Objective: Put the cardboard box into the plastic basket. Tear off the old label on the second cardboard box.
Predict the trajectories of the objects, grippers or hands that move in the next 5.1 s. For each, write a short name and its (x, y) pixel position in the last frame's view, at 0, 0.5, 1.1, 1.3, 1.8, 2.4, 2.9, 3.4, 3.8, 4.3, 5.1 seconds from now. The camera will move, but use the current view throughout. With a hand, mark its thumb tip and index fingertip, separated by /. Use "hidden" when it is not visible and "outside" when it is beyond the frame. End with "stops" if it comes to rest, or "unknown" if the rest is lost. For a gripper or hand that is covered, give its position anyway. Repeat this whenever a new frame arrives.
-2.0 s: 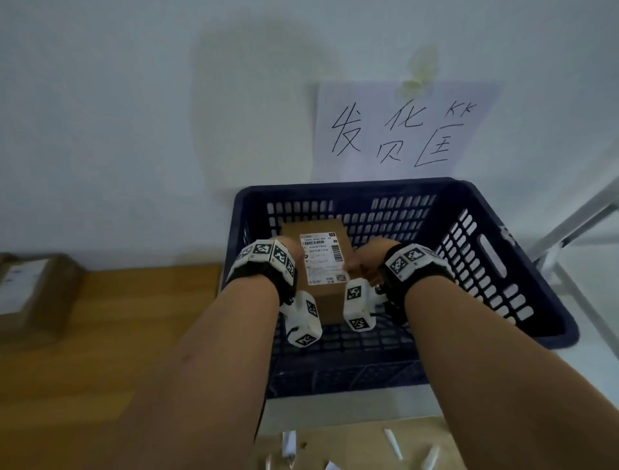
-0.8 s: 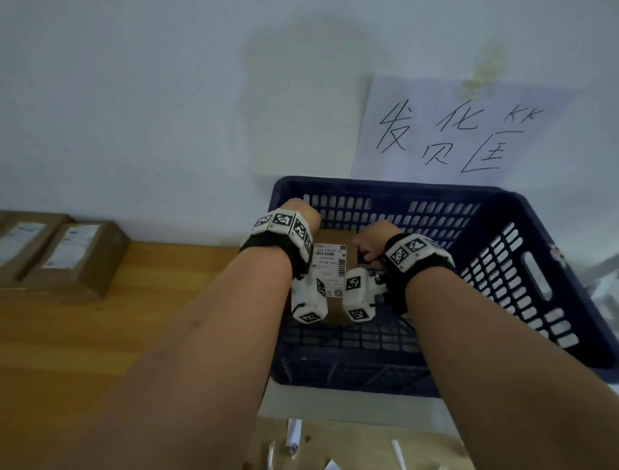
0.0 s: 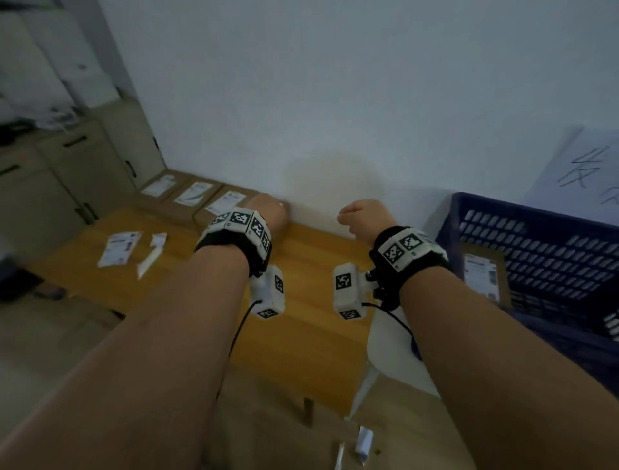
small taped cardboard box: (230, 206) (230, 206) (230, 206) (230, 206) (281, 236) (289, 231) (280, 250) (270, 262) stops
left hand: (280, 213)/(281, 219) (215, 261)/(214, 262) (236, 213)/(238, 220) (244, 205)/(244, 210) (246, 218)/(249, 223) (248, 222)/(252, 219) (219, 251)/(227, 246) (204, 263)/(211, 255) (206, 262)/(209, 266) stops
right hand: (338, 217)/(337, 220) (266, 238)/(270, 250) (270, 205)/(272, 213) (265, 201)/(269, 208) (264, 224)/(275, 222) (272, 230)/(279, 231) (250, 262)/(258, 262) (233, 270)/(241, 262) (213, 262)/(215, 267) (216, 260)/(224, 268) (215, 260)/(223, 269)

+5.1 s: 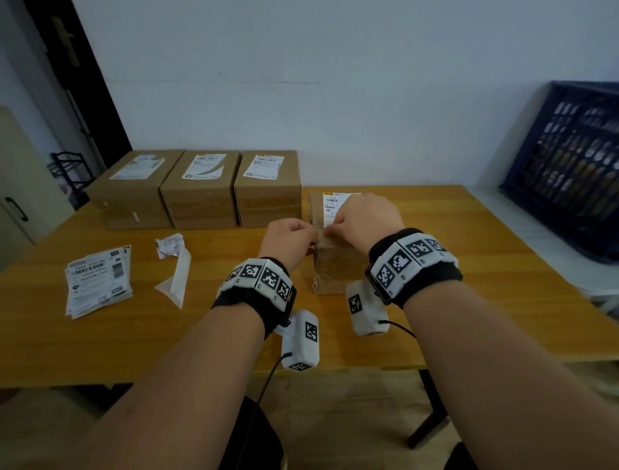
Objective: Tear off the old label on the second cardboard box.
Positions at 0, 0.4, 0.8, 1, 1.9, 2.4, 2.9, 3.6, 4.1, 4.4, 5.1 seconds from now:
left hand: (316, 234)/(323, 235) (317, 233)/(323, 234) (316, 235)/(323, 234) (317, 233)/(322, 232) (344, 223)/(349, 226) (346, 240)/(351, 223) (341, 242)/(346, 224) (299, 219)/(306, 217) (320, 239)/(316, 223) (319, 241)/(315, 235) (318, 241)/(313, 231)
right hand: (326, 221)/(347, 230) (326, 222)/(346, 231) (330, 219)/(343, 229) (333, 221)/(333, 229) (371, 233)/(370, 233) (359, 227)/(362, 240) (359, 227)/(364, 231) (363, 224)/(362, 211) (333, 232)/(331, 235) (323, 237)/(330, 240) (325, 239)/(334, 240)

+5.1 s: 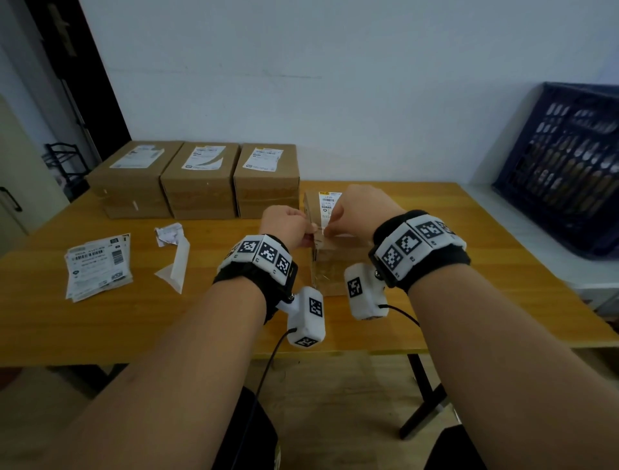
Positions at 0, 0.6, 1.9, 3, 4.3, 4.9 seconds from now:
small taped cardboard box: (334, 244) (335, 244) (335, 244) (355, 232) (360, 248) (360, 249)
left hand: (316, 231)/(311, 221) (316, 231)/(312, 224) (317, 241)/(315, 233) (315, 218)/(318, 218) (334, 220)/(331, 199) (334, 220)/(331, 201)
right hand: (323, 229)/(332, 230) (329, 223)/(337, 230) (324, 228)/(323, 234) (388, 226)/(370, 227) (345, 231)/(352, 232) (353, 226)/(351, 232)

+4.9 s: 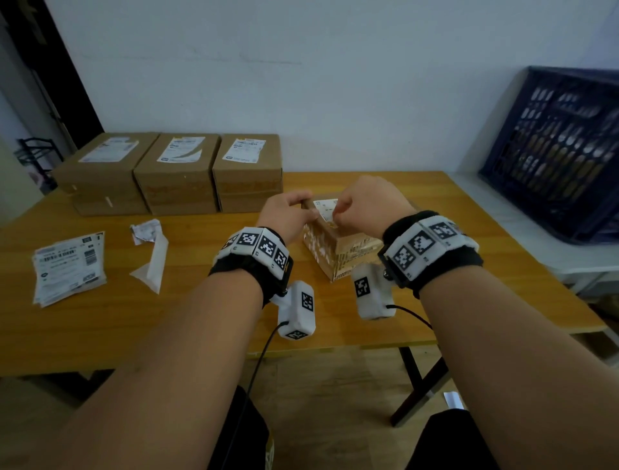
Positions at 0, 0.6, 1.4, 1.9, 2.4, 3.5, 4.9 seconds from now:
torn piece of white shipping label: hidden hidden hidden hidden hidden (336, 207) (368, 180)
left hand: (316, 212)/(314, 191) (317, 212)/(313, 193) (316, 210)/(310, 191) (317, 212)/(312, 192) (316, 211)/(312, 191) (314, 210)/(312, 191) (324, 223)/(316, 195)
right hand: (336, 217)/(334, 223) (322, 222)/(333, 226) (330, 219)/(341, 216) (324, 217)/(346, 227) (331, 219)/(331, 222) (344, 188)/(347, 197) (385, 184)/(370, 189)

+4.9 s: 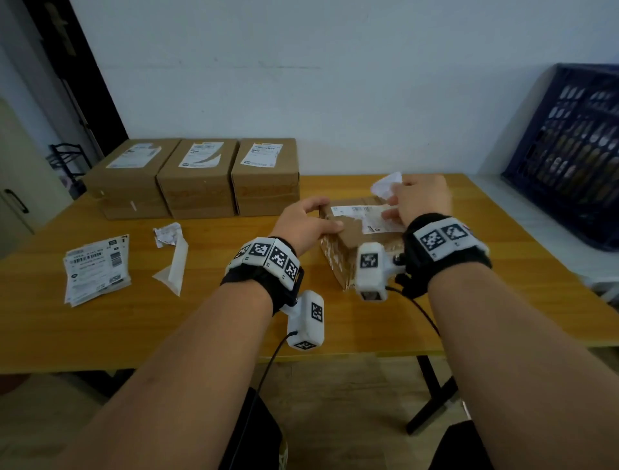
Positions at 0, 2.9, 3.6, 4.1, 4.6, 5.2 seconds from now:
small taped cardboard box: (363, 238) (400, 231) (373, 245) (371, 241) (349, 236) (351, 236)
torn piece of white shipping label: (387, 185) hidden (182, 255) stops
left hand: (342, 228)/(333, 200) (211, 214)/(219, 211) (338, 221)/(336, 207) (320, 204)/(325, 207) (323, 217)/(318, 214) (340, 220)/(323, 219)
right hand: (403, 189)/(388, 193) (264, 193)/(256, 200) (367, 219)/(368, 220) (348, 220)/(354, 219) (352, 218)/(343, 215) (356, 221)/(350, 211)

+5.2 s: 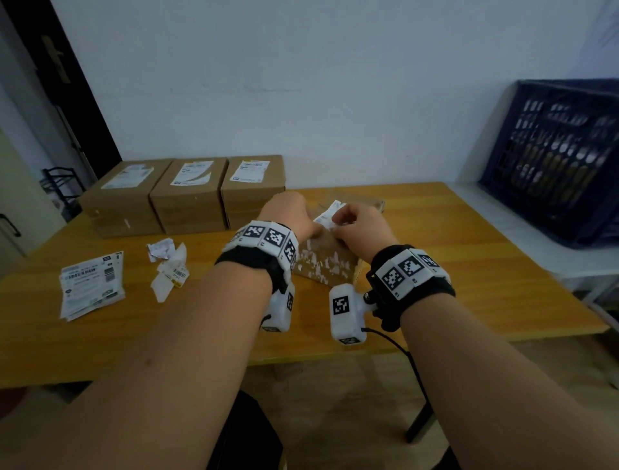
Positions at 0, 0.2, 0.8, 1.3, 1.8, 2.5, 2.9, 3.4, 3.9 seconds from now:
left hand: (323, 228)/(307, 228) (319, 226)/(308, 228) (324, 232)/(309, 232) (317, 224)/(312, 228) (321, 228)/(310, 231) (325, 232)/(303, 230) (317, 219)/(312, 224) (312, 214)/(300, 227) (321, 214)/(309, 226)

